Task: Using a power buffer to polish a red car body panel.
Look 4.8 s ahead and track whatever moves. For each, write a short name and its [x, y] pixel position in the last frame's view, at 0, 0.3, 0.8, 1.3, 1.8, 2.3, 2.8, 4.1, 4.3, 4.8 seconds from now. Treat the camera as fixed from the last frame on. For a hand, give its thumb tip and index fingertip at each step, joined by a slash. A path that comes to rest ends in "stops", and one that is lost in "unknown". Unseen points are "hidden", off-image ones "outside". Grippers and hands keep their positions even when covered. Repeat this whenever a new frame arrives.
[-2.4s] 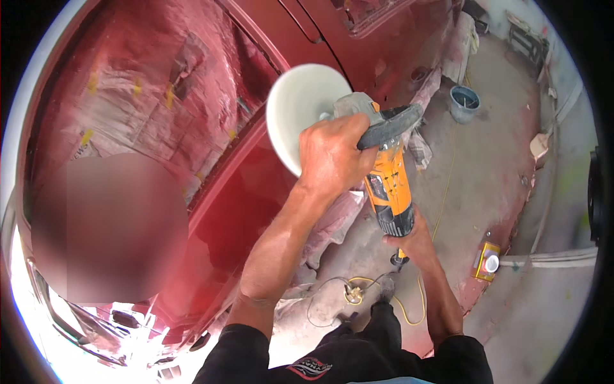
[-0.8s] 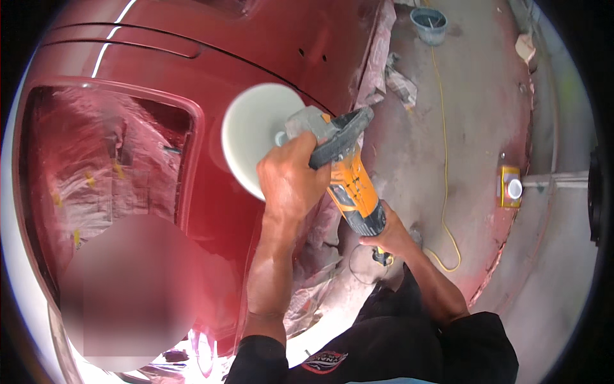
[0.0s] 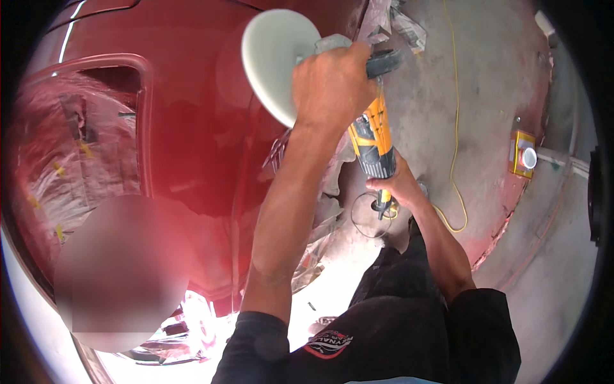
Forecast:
orange power buffer with white pad: [338, 58] [322, 140] [332, 160] [341, 156] [358, 178] [382, 133] [354, 208] [308, 242] [313, 224] [309, 236]
left hand: [361, 76]/[355, 68] [349, 162]/[344, 160] [351, 176]/[350, 174] [364, 165]/[362, 161] [370, 146]/[368, 145] [387, 96]/[384, 95] [359, 172]/[360, 172] [334, 239]/[335, 237] [335, 231]/[335, 229] [325, 254]/[325, 254]
right hand: [367, 189]/[373, 155] [357, 240]/[362, 205] [352, 250]/[357, 220] [356, 247]/[360, 219] [359, 235]/[357, 222] [375, 184]/[374, 176] [358, 253]/[356, 245] [340, 301]/[337, 285] [340, 292]/[340, 276] [340, 295]/[340, 270]

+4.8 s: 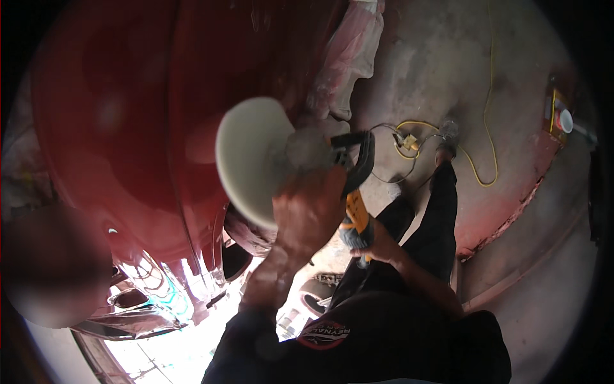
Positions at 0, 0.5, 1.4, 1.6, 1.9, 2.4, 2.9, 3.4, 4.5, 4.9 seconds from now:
orange power buffer with white pad: [307, 158] [346, 38] [330, 31] outside hidden [340, 26] [287, 221] [325, 138] [269, 264] [274, 245]
left hand: [334, 184]/[335, 182] [379, 64]/[383, 56] [366, 63]/[359, 57] outside unknown
right hand: [350, 254]/[350, 217] [374, 179]/[378, 150] [393, 157]/[400, 112] [404, 112]/[409, 69] [420, 67]/[423, 37] [394, 161]/[401, 120] [359, 248]/[357, 214] [406, 194]/[409, 156] [356, 244]/[341, 216] [360, 243]/[350, 209]

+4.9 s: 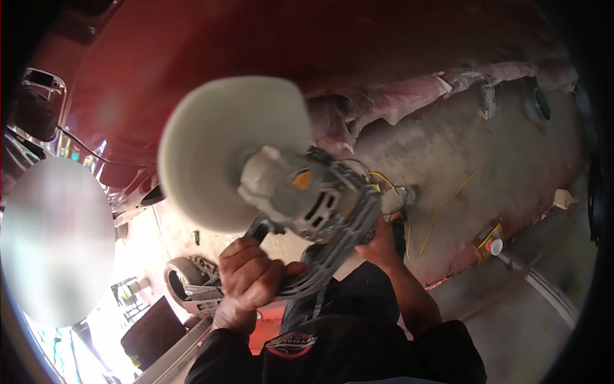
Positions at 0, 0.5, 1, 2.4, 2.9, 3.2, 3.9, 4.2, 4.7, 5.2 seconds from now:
orange power buffer with white pad: [288, 187] [413, 124] [247, 202] [535, 49] [518, 52] [425, 88] [511, 76] [538, 54] hidden hidden
left hand: [301, 260]/[281, 263] [383, 217]/[377, 211] [242, 287]/[217, 282] unknown
right hand: [347, 237]/[363, 202] [412, 216]/[424, 199] [335, 242]/[343, 204] [493, 151]/[508, 132] [482, 157]/[498, 136] [427, 200]/[442, 164] [494, 167]/[503, 144] [529, 147]/[533, 126] unknown

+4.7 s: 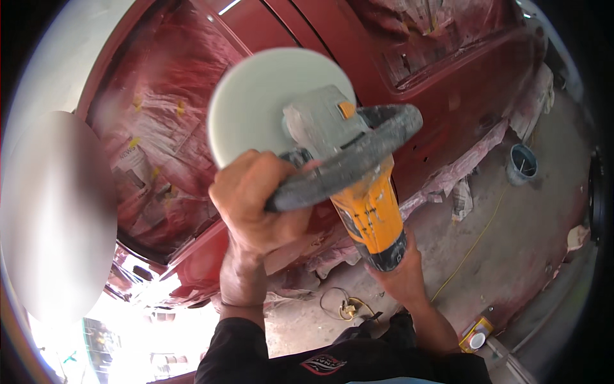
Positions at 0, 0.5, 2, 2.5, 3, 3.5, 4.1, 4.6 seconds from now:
orange power buffer with white pad: [331, 134] [345, 149] [394, 202] [443, 166] [414, 186] [476, 148] [504, 82] [482, 79]
left hand: [305, 171]/[286, 181] [325, 184]/[311, 193] [403, 229]/[400, 232] [448, 199]/[454, 187] [419, 226]/[416, 226] [501, 168]/[498, 170] [524, 91]/[520, 87] [512, 85]/[503, 77]
right hand: [368, 260]/[392, 223] [378, 265]/[399, 228] [398, 284]/[417, 256] [425, 262]/[443, 239] [427, 270]/[443, 239] [494, 228]/[501, 199] [567, 165]/[560, 131] [571, 139]/[552, 102]

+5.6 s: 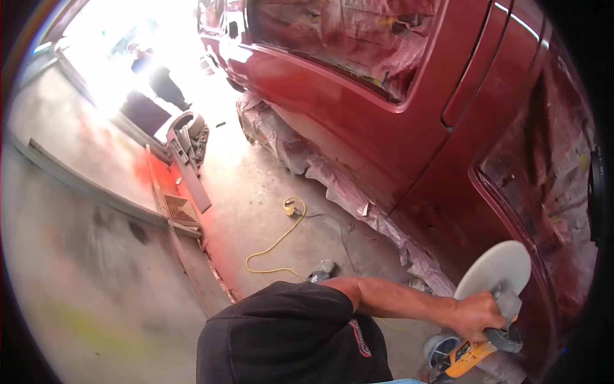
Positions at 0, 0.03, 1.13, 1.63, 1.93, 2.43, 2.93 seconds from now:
orange power buffer with white pad: [501, 309] [499, 303] [457, 277] [425, 265] [432, 286] [427, 311] [404, 346]
left hand: [482, 340]/[488, 326] [479, 336]/[484, 323] [420, 328]/[419, 318] [405, 309]/[415, 310] [411, 309]/[420, 315] [421, 325]/[426, 325] [411, 371]/[419, 367]
right hand: [431, 377]/[457, 370] [432, 371]/[458, 364] [346, 272]/[360, 244] [360, 292]/[391, 284] [361, 299]/[387, 307] [353, 300]/[363, 317] [340, 342]/[347, 355]

